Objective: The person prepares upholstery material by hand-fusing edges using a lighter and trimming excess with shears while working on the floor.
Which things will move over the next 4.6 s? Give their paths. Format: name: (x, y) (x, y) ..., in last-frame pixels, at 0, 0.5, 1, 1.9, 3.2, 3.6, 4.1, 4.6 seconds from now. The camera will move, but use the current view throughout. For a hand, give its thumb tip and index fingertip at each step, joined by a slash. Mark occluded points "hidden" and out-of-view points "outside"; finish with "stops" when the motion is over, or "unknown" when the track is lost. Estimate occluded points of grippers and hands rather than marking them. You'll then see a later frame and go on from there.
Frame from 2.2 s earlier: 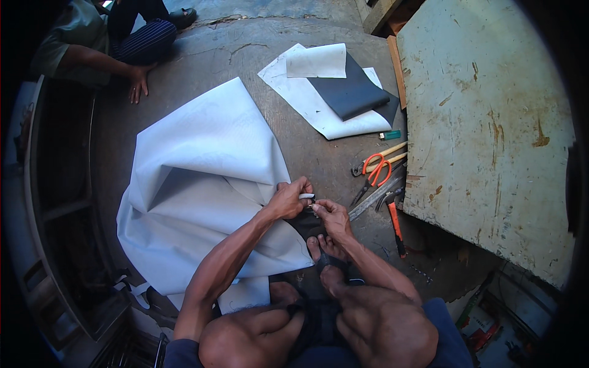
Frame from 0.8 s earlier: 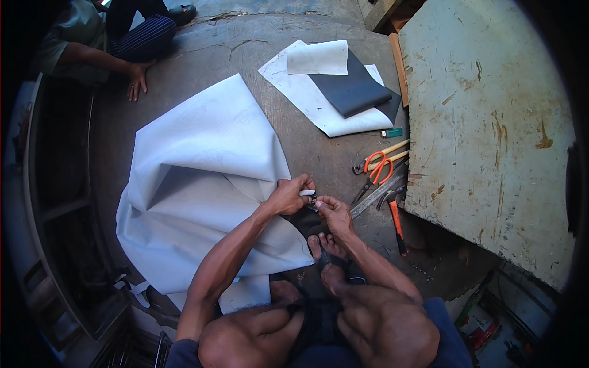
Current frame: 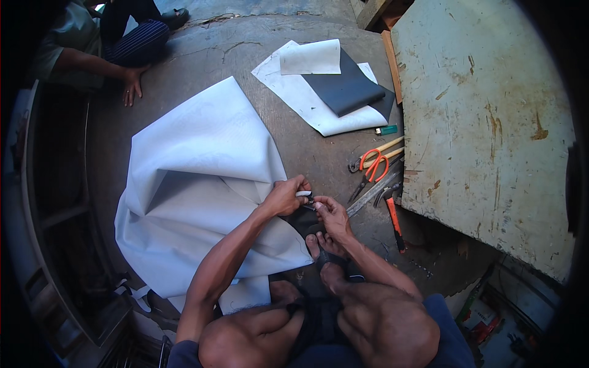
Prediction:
left hand: (306, 200)/(304, 188) (306, 199)/(304, 187) (305, 204)/(303, 194) (304, 198)/(303, 186) (305, 201)/(305, 191) (306, 198)/(307, 189) (305, 187)/(306, 187) (305, 187)/(305, 186)

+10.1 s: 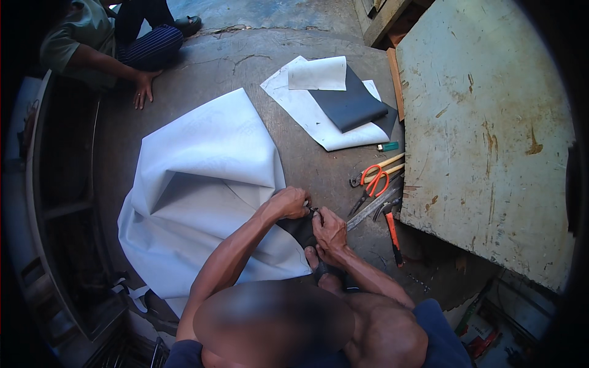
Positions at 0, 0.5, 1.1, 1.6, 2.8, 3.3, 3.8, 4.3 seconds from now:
green lighter: (388, 146) (388, 146) (388, 146) (384, 144) (321, 205) (322, 219) (316, 220) (315, 220)
left hand: (305, 211)/(306, 204) (310, 213)/(309, 208) (306, 213)/(305, 207) (295, 204)/(293, 198) (298, 206)/(292, 195) (300, 211)/(293, 204) (302, 216)/(297, 208) (303, 218)/(297, 209)
right hand: (316, 214)/(320, 215) (317, 217)/(321, 219) (317, 217)/(321, 219) (386, 153)/(385, 140) (304, 203)/(306, 203) (317, 201)/(316, 219) (317, 205)/(313, 222) (317, 205)/(311, 222)

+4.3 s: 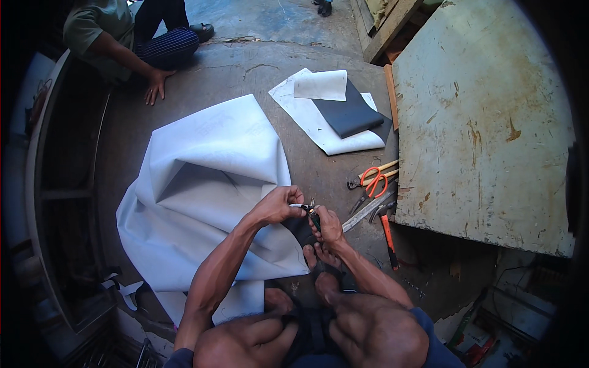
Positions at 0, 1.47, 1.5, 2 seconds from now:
green lighter: (316, 220) (338, 166) stops
right hand: (318, 204)/(312, 222) (324, 203)/(324, 201) (329, 200)/(328, 196) (374, 191)/(365, 176)

